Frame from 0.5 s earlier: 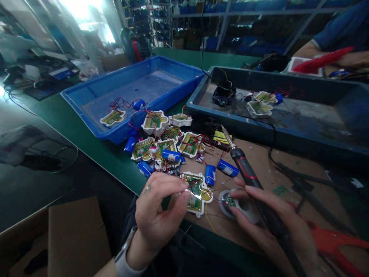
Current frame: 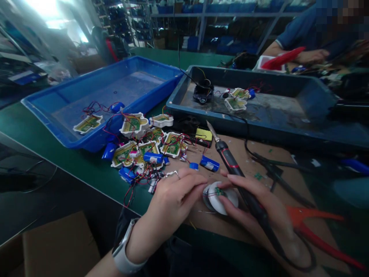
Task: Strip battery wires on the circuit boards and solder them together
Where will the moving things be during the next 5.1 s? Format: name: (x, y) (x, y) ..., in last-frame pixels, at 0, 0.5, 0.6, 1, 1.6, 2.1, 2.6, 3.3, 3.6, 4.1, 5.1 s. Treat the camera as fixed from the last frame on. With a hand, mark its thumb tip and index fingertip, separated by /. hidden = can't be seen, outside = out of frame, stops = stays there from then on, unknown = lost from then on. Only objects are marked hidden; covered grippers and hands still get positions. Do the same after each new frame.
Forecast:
black and red soldering iron: (232, 165) (233, 168) (234, 168) (234, 167) (233, 168) (280, 170) (294, 183) (310, 200) (311, 200) (276, 171) (238, 176)
left hand: (204, 185)/(210, 182) (188, 181)/(194, 176) (191, 182)/(199, 180) (207, 191)/(210, 193) (209, 193)/(211, 200) (207, 192)/(211, 199) (207, 193)/(211, 200) (207, 194)/(211, 201) (209, 193)/(213, 201) (209, 191)/(211, 197) (205, 190)/(210, 196)
right hand: (226, 196)/(226, 179) (225, 195)/(226, 177) (225, 194)/(226, 176) (224, 193)/(226, 174) (225, 196)/(226, 177) (289, 193)/(295, 165) unknown

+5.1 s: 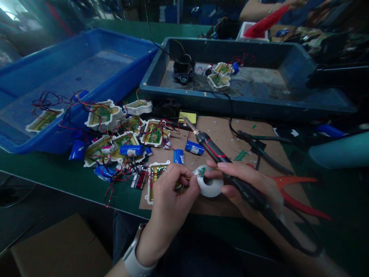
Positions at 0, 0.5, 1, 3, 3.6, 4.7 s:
black and red soldering iron: (219, 158) (291, 146) (288, 173) (295, 152) (218, 158) (218, 155)
left hand: (189, 177)/(194, 182) (189, 177)/(194, 182) (190, 177)/(194, 183) (191, 177)/(194, 183) (188, 176)/(191, 172) (191, 174)/(195, 178)
right hand: (219, 190)/(218, 168) outside/(315, 149) outside/(325, 169) outside/(332, 140) (217, 194)/(214, 173) (218, 190)/(213, 169)

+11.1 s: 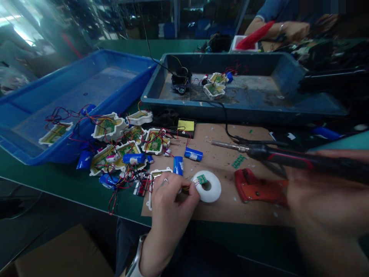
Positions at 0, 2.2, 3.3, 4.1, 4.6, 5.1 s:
small green circuit board: (202, 179) (202, 187) (202, 187) (202, 187) (203, 184) (193, 182)
black sleeve: hidden hidden (208, 229) (199, 235) (224, 194) (208, 186)
left hand: (188, 184)/(191, 192) (180, 199)/(181, 184) (209, 247)/(208, 241) (207, 245)/(206, 225) (188, 183)/(196, 175) (179, 186)/(189, 179)

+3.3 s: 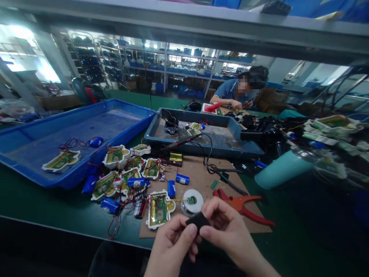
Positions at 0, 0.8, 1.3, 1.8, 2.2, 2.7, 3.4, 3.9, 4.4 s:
circuit board in white housing: (160, 209) (160, 209) (160, 209) (160, 209) (160, 209) (160, 209) (158, 213) (198, 197) (252, 176)
small green circuit board: (191, 200) (191, 200) (192, 200) (185, 197) (186, 200) (184, 201) hidden hidden hidden
black sleeve: (198, 222) (193, 230) (206, 203) (196, 199) (194, 197) (177, 203) (166, 199) (207, 182) (264, 159)
red and silver battery: (139, 208) (139, 208) (139, 208) (139, 208) (139, 208) (139, 208) hidden hidden (216, 193)
left hand: (199, 228)/(198, 239) (198, 228)/(196, 231) (181, 201)/(187, 195) (176, 202)/(182, 197) (177, 205)/(184, 200) (173, 216)/(172, 193) (161, 200)/(165, 196) (144, 221)/(151, 211) (188, 223)/(183, 198)
right hand: (199, 235)/(202, 220) (193, 232)/(188, 219) (200, 208)/(202, 198) (189, 203)/(194, 196) (187, 203)/(192, 195) (173, 207)/(175, 197) (166, 197)/(164, 201) unknown

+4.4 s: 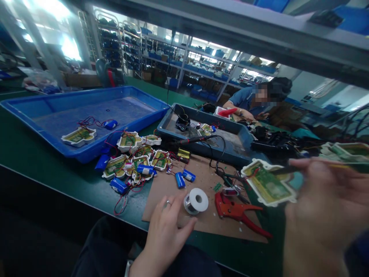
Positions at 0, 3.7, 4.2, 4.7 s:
black plastic housing with wires: hidden hidden outside (107, 207)

